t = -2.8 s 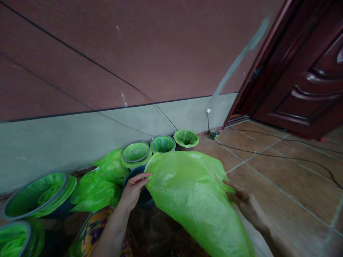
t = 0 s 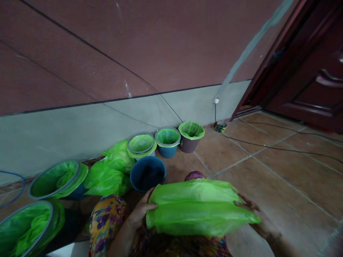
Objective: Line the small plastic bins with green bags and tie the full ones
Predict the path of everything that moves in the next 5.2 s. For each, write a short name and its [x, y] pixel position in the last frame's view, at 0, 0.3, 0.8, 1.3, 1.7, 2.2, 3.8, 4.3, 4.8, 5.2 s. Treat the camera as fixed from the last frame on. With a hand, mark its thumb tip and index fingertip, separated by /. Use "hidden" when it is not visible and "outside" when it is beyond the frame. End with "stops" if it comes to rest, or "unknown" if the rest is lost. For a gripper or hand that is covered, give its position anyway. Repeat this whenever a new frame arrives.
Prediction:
green plastic bag: [196, 208] [194, 205] [193, 206] [193, 199] [189, 187] [193, 200] [240, 207] [193, 192] [141, 178] [148, 174]
left hand: [157, 208]/[157, 189] [148, 197]/[141, 182] [151, 202]/[153, 189] [144, 197]/[149, 191] [138, 184]/[139, 181] [160, 203]/[159, 198] [207, 214]/[199, 191] [161, 193]/[160, 187] [143, 174]/[142, 174] [148, 173]/[148, 170]
right hand: [236, 203]/[230, 190] [243, 201]/[241, 186] [239, 215]/[230, 200] [239, 205]/[235, 205] [240, 183]/[237, 186] [223, 195]/[221, 199] unknown

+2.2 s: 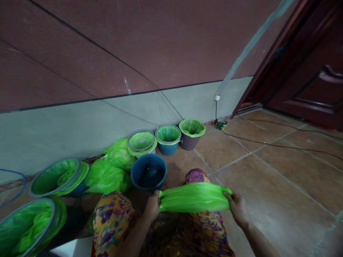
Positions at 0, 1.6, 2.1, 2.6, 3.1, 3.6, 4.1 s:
green plastic bag: [194, 198] [242, 204] [194, 189] [142, 177] [149, 172] [153, 173] [153, 171]
left hand: [161, 201]/[160, 196] [208, 211]/[200, 189] [162, 191]/[161, 185] [143, 173]/[142, 173] [148, 171]/[149, 168] [144, 164]/[148, 165] [135, 168]/[137, 166]

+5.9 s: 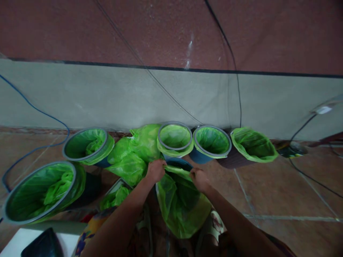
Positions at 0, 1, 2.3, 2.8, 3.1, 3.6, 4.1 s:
green plastic bag: [181, 200] [182, 203] [177, 195] [174, 190] [181, 191] [180, 190] [180, 187]
left hand: [162, 168]/[167, 167] [179, 170]/[179, 174] [165, 166]/[167, 167] [168, 168]/[170, 167] [166, 168]/[168, 165] [170, 167]/[169, 169] [167, 165]/[167, 163]
right hand: [191, 174]/[189, 175] [186, 173]/[182, 170] [200, 169]/[194, 166] [187, 178]/[185, 167] [200, 172]/[197, 174] [193, 167]/[191, 169] [196, 165]/[193, 167]

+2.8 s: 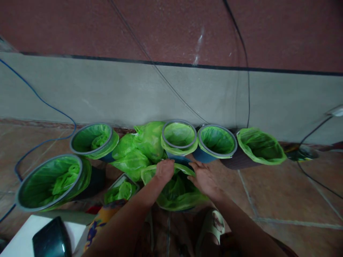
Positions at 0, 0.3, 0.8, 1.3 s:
green plastic bag: [177, 188] [184, 189] [183, 188] [183, 185]
right hand: [191, 176]/[189, 165] [203, 171]/[200, 173] [196, 166]/[194, 168] [199, 164]/[197, 165]

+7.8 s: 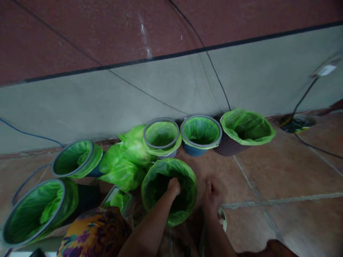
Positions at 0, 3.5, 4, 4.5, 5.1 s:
green plastic bag: [169, 193] [173, 191] [174, 193] [170, 190] [178, 197]
dark blue plastic bin: [169, 194] [169, 194] [171, 193] [166, 191] [174, 199]
right hand: [208, 181]/[205, 180] [185, 165]/[187, 161] [175, 163]/[174, 162] [184, 163]/[189, 156] [189, 158]/[187, 158]

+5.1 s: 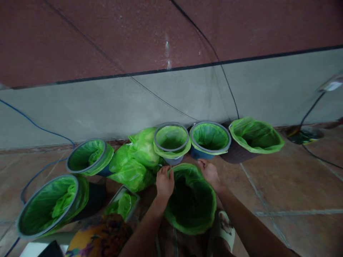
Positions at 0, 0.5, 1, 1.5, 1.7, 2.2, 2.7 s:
left hand: [172, 172]/[170, 169] [179, 171]/[179, 170] [162, 186]/[160, 184] [171, 169]/[173, 169] [172, 176]/[172, 172] [175, 173]/[174, 163] [180, 171]/[179, 171]
right hand: [200, 162]/[197, 162] [192, 172]/[191, 172] [198, 165]/[199, 159] [195, 172]/[193, 172] [197, 178]/[194, 178] [198, 169]/[197, 170] [189, 172]/[188, 168]

